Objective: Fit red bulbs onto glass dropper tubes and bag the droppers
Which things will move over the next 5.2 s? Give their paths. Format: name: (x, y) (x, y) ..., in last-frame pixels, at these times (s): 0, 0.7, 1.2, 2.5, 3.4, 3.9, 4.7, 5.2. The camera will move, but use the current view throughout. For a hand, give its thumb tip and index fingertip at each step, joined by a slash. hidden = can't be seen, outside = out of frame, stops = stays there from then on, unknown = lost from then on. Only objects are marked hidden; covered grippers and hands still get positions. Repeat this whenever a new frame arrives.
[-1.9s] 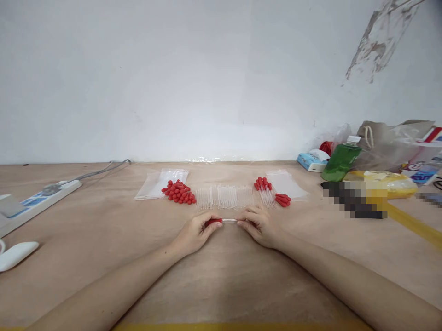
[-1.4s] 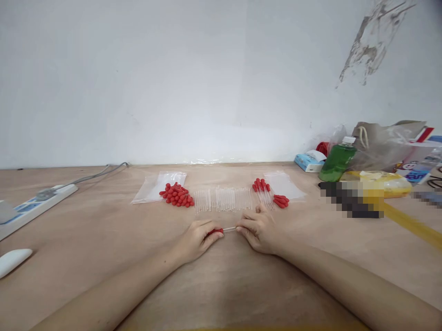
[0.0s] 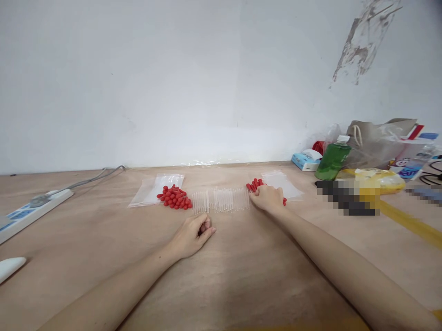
red rubber bulb: hidden hidden hidden (165, 188) (215, 216) (219, 220) (220, 233) (219, 231)
clear glass dropper tube: hidden hidden (246, 186) (232, 214) (234, 215) (232, 219) (234, 230) (231, 230)
left hand: (212, 228)/(206, 232) (212, 228)/(205, 232) (214, 229)/(202, 237) (164, 183)/(160, 182) (216, 221)/(216, 216) (222, 226)/(225, 221) (226, 235)/(227, 237) (226, 233)/(226, 235)
right hand: (254, 192)/(257, 201) (250, 196)/(253, 200) (248, 190)/(250, 198) (244, 220)/(236, 218) (242, 220)/(242, 222) (241, 225)/(240, 226) (240, 227)/(242, 233) (234, 228)/(241, 237)

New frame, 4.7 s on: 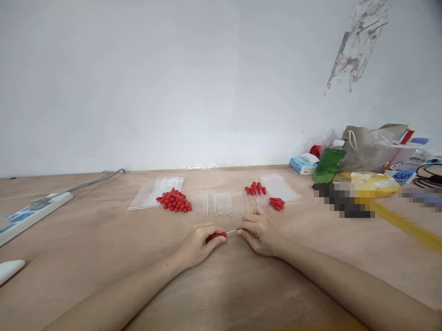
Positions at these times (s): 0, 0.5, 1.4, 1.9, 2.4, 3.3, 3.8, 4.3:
red rubber bulb: (219, 235) (219, 233) (249, 189) stops
clear glass dropper tube: (233, 233) (230, 233) (252, 199) hidden hidden hidden hidden hidden
left hand: (225, 237)/(226, 240) (225, 235)/(226, 238) (216, 230)/(218, 231) (216, 230)/(218, 230) (217, 231)/(219, 231) (176, 191)/(170, 193) unknown
right hand: (239, 230)/(241, 236) (234, 231)/(240, 240) (251, 193)/(255, 200) (247, 197)/(251, 203) unknown

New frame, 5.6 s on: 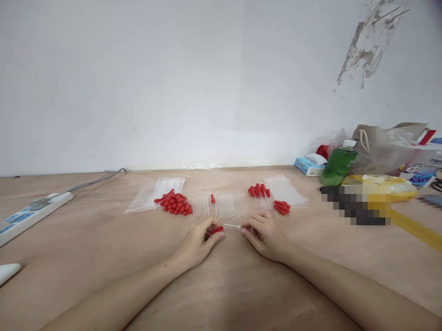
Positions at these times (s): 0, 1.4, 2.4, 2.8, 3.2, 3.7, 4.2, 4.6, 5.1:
red rubber bulb: (218, 229) (218, 237) (247, 191) (246, 191) hidden hidden hidden hidden hidden
clear glass dropper tube: (233, 226) (233, 237) hidden hidden hidden hidden hidden hidden hidden
red rubber bulb: (213, 199) (213, 199) (213, 199) (212, 197) (211, 195) (222, 233) (220, 229) (219, 229) (223, 240)
clear glass dropper tube: hidden hidden hidden hidden (244, 193) (242, 215) (234, 230) (233, 231) (237, 238)
left hand: (223, 232)/(221, 233) (224, 240)/(226, 238) (216, 227)/(214, 231) (219, 195)/(210, 199) (213, 194)/(207, 200) (220, 234)/(224, 227) (222, 234)/(227, 231) (223, 232)/(228, 230) (226, 242)/(230, 244)
right hand: (245, 231)/(243, 232) (244, 240)/(244, 248) (248, 199)/(251, 205) (248, 201)/(249, 201) (245, 195)/(249, 200) (253, 222)/(245, 217) (248, 235)/(240, 233) (244, 237)/(238, 235) (248, 236)/(239, 237)

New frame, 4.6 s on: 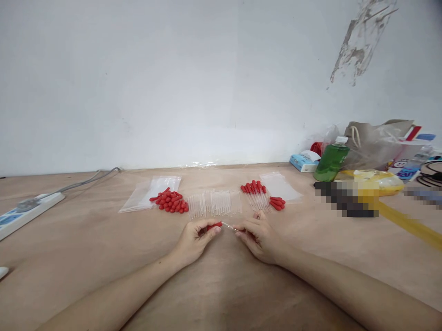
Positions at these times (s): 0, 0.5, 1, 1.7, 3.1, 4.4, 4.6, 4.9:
red rubber bulb: (215, 225) (219, 237) (219, 235) (219, 241) (233, 241) hidden hidden hidden
clear glass dropper tube: (229, 227) (233, 234) (233, 236) (232, 240) (246, 250) hidden hidden hidden
left hand: (219, 229)/(224, 227) (223, 238)/(226, 240) (223, 237)/(226, 239) (225, 244)/(229, 246) (218, 238)/(223, 234) (219, 240)/(225, 237) (220, 242)/(225, 238) (174, 180)/(171, 183)
right hand: (240, 233)/(234, 231) (244, 232)/(236, 233) (244, 235)/(240, 240) (241, 239)/(237, 244) (253, 252)/(263, 256) (242, 198)/(244, 201) (240, 198)/(242, 199) (241, 193)/(245, 198)

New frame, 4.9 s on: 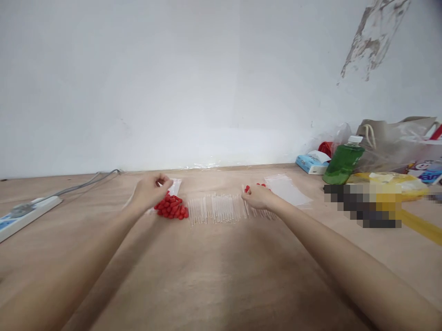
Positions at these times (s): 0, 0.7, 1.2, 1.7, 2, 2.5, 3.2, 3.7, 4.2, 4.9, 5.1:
red rubber bulb: hidden (161, 195) (186, 199) (216, 237) (217, 240) (217, 247) (217, 246) (262, 192) (257, 192) hidden hidden
clear glass dropper tube: (242, 191) (240, 226) (241, 226) (231, 234) (232, 240) (232, 245) (231, 245) hidden hidden hidden hidden
left hand: (173, 183)/(170, 187) (165, 191)/(163, 193) (188, 201)/(187, 195) (221, 241)/(222, 242) (221, 243)/(225, 247) (224, 250)/(225, 254) (220, 251)/(226, 246) (216, 248)/(222, 248) (216, 249)/(223, 248) (218, 241)/(221, 242) (229, 211)/(229, 213)
right hand: (245, 197)/(250, 203) (253, 232)/(246, 231) (254, 229)/(249, 231) (244, 238)/(240, 240) (243, 241)/(240, 244) (240, 244)/(240, 251) (241, 248)/(240, 252) (259, 196)/(260, 205) (255, 195)/(260, 206) (282, 203)/(284, 204) (282, 204)/(283, 202)

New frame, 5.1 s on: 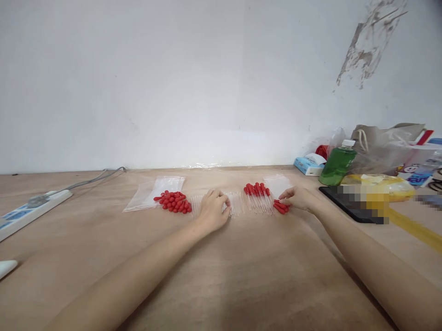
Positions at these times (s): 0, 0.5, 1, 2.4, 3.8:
red rubber bulb: (279, 202) (279, 202) (283, 201) (232, 225) (232, 226)
clear glass dropper tube: hidden hidden (240, 190) (219, 226) (222, 229)
left hand: (229, 206)/(229, 208) (245, 200)/(240, 196) (235, 195)/(233, 202) (208, 232)/(217, 227) (215, 235)/(223, 228)
right hand: (279, 202)/(280, 201) (280, 201)/(282, 204) (283, 201)/(283, 205) (232, 230)/(222, 226) (228, 231)/(222, 228)

